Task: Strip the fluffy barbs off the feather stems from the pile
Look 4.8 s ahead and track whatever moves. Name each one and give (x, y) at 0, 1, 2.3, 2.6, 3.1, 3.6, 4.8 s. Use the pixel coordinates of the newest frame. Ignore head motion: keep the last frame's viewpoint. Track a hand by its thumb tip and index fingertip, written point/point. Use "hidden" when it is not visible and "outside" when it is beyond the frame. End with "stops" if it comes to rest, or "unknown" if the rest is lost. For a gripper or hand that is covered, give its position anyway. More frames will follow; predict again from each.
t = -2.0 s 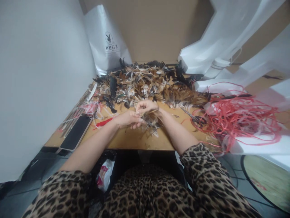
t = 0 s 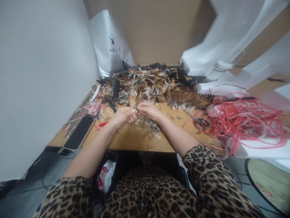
small brown feather bundle: (133, 101) hidden (132, 100) (132, 101) (142, 110) (133, 102) (133, 106)
right hand: (138, 109)/(138, 109) (135, 115)/(137, 118) (135, 110)/(136, 112) (136, 110)/(136, 111) (138, 115)/(139, 116) (137, 111)/(139, 111) (135, 111)/(137, 112)

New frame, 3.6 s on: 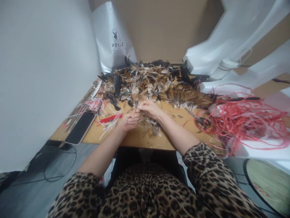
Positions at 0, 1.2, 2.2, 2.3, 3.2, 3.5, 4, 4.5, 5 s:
small brown feather bundle: (135, 99) (135, 103) (130, 106) (130, 106) (132, 108) (132, 108) (132, 109) stops
left hand: (137, 110)/(136, 112) (132, 110)/(134, 110) (137, 115)/(136, 115) (136, 114)/(135, 115) (133, 114)/(131, 113) stops
right hand: (139, 108)/(140, 108) (136, 108)/(139, 109) (134, 110)/(136, 113) (136, 109)/(135, 110) (135, 115)/(135, 115) stops

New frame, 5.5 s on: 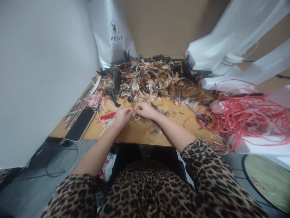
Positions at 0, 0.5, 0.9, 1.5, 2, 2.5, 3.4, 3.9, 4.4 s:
small brown feather bundle: (134, 108) (136, 109) (135, 109) (133, 102) (143, 89) (145, 91) (145, 92) (144, 90) (142, 92)
left hand: (133, 112)/(133, 112) (130, 113)/(130, 113) (130, 114)/(130, 115) (135, 108)/(134, 108) (147, 99)/(147, 98) (146, 99)/(144, 97) (144, 98)/(143, 98) (144, 96)/(142, 96) (143, 96)/(141, 98)
right hand: (137, 111)/(135, 112) (140, 110)/(139, 111) (140, 111)/(139, 112) (136, 106)/(135, 106) (148, 94)/(147, 93) (147, 96)/(148, 97) (144, 96)/(148, 98) stops

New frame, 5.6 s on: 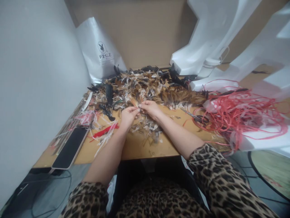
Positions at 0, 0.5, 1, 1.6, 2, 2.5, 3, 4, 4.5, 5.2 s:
small brown feather bundle: (136, 102) (136, 102) (165, 87) (186, 99) (188, 98) (184, 98) hidden hidden hidden hidden
small white fluffy feather: hidden hidden hidden hidden hidden (129, 99) (118, 102) (133, 107) stops
left hand: (141, 109)/(139, 110) (140, 110)/(139, 109) (138, 108)/(138, 109) (139, 110)/(139, 110) (138, 109)/(138, 109) (128, 104)/(129, 104) (118, 101)/(122, 103) (128, 104)/(130, 106) (132, 105)/(133, 107) (135, 108)/(133, 105)
right hand: (138, 105)/(141, 106) (138, 105)/(140, 106) (167, 92)/(169, 95) (186, 105)/(185, 108) (189, 104)/(189, 105) (187, 101)/(185, 101) (145, 104)/(144, 106) (137, 107)/(139, 107) (137, 105)/(138, 105) (135, 108)/(137, 108)

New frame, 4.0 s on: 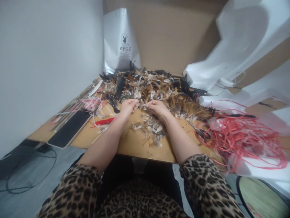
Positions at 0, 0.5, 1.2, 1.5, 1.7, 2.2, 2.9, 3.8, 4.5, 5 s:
small white fluffy feather: (141, 104) (142, 102) (142, 103) (144, 104) (145, 104) (143, 103) (147, 100) (144, 104) stops
left hand: (138, 100)/(138, 103) (141, 102)/(141, 105) (144, 105)/(141, 103) (145, 108)/(144, 104) (145, 109)/(144, 105) (144, 107)/(143, 102) (144, 106)/(145, 105) (144, 106)/(143, 105) (143, 106)/(142, 104) (142, 106)/(141, 103)

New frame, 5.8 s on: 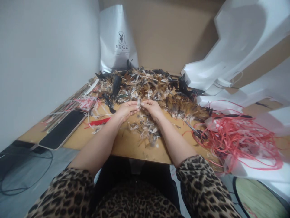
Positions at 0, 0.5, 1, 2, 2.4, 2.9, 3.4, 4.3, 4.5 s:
left hand: (139, 107)/(139, 104) (137, 104)/(136, 101) (138, 104)/(136, 101) (139, 105)/(137, 102) (139, 105)/(137, 102) (141, 108)/(137, 105) (141, 107)/(141, 106) (142, 110)/(143, 110) (142, 110)/(143, 111)

